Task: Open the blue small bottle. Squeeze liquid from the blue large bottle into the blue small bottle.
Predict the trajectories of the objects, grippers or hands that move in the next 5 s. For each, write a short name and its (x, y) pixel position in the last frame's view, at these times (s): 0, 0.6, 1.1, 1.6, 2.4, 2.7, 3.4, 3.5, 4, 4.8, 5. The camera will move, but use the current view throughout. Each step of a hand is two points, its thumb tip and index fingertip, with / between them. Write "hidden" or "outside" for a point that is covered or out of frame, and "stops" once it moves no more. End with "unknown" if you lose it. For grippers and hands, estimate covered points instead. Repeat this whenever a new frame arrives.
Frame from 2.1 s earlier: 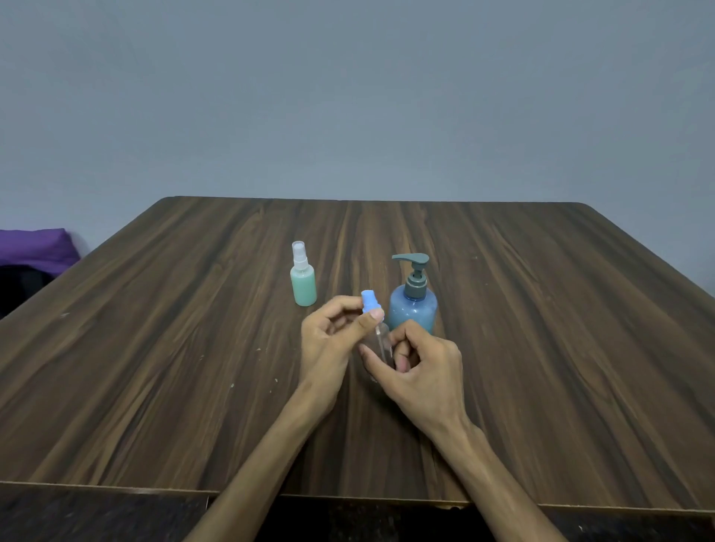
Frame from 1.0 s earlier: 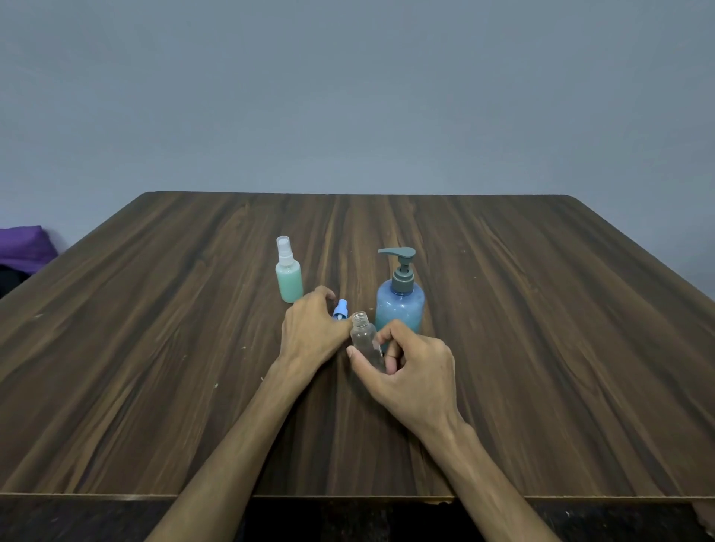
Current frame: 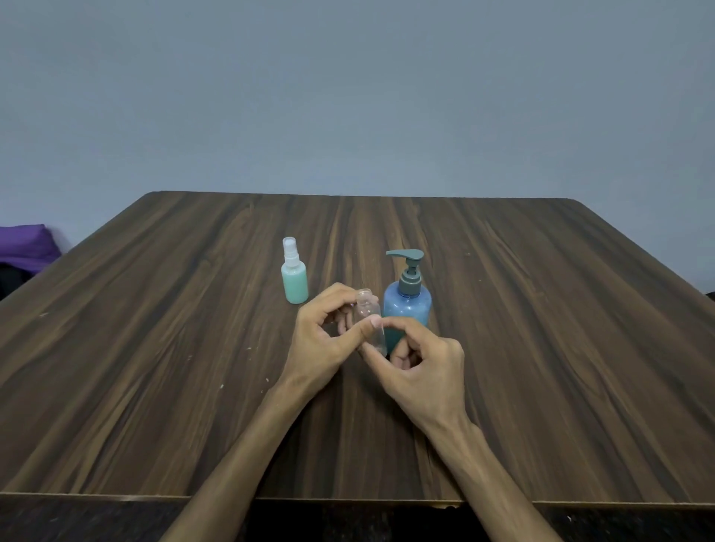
small clear plastic bottle: (370, 320) (364, 272) (374, 277) (372, 282) stops
left hand: (377, 313)/(372, 300) (377, 274)/(385, 251) (386, 277)/(393, 250) (386, 280)/(393, 262) (387, 277)/(391, 262) (390, 275)/(392, 258) (388, 278)/(392, 267) (390, 278)/(393, 269) (390, 276)/(395, 266) (388, 277)/(391, 269) (390, 276)/(393, 272)
right hand: (366, 339)/(379, 325) (398, 238)/(377, 243) (395, 248)/(371, 263) (391, 250)/(374, 266) (389, 241)/(367, 252) (381, 241)/(368, 252) (374, 225)/(378, 249) (375, 232)/(379, 253) (378, 229)/(379, 250) (376, 227)/(374, 249) (374, 232)/(374, 256)

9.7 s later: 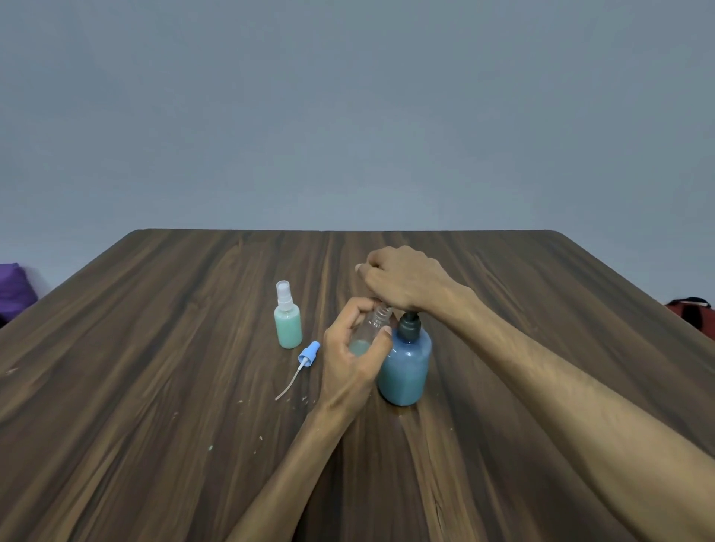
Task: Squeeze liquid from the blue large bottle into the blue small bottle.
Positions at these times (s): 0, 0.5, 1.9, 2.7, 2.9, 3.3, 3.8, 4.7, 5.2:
right hand: (364, 261)/(377, 287) (362, 267)/(374, 290) (364, 262)/(372, 279) (363, 260)/(372, 280) (361, 265)/(371, 285) (354, 255)/(367, 281) (345, 248)/(368, 281) (352, 240)/(371, 273) (346, 230)/(365, 265)

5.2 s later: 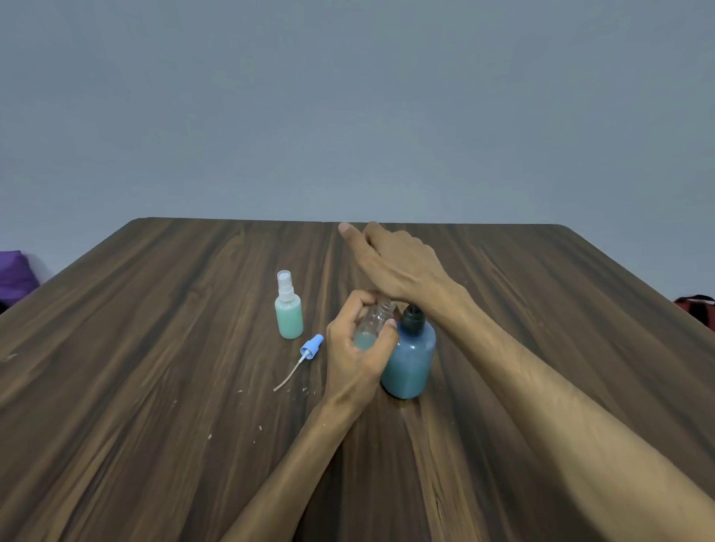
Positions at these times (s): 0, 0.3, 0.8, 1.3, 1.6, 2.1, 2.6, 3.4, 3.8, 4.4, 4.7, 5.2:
right hand: (348, 222)/(367, 258) (340, 227)/(364, 259) (336, 224)/(362, 255) (336, 224)/(359, 257) (336, 225)/(363, 266) (344, 239)/(361, 286) (353, 233)/(368, 279) (374, 241)/(387, 263) (373, 230)/(389, 252) (377, 237)/(390, 252) (382, 254)/(388, 261) (385, 258)/(388, 263)

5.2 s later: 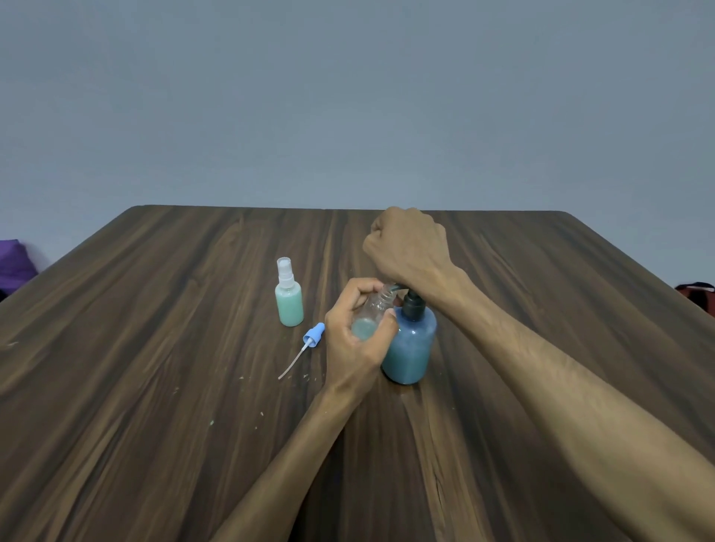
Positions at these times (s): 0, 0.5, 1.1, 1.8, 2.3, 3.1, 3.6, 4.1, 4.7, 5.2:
right hand: (388, 242)/(391, 247) (390, 237)/(395, 246) (389, 241)/(394, 247) (390, 233)/(393, 243) (391, 239)/(395, 248) (394, 225)/(399, 230) (393, 239)/(397, 246) (394, 234)/(398, 242) (394, 237)/(399, 244) (392, 229)/(397, 232)

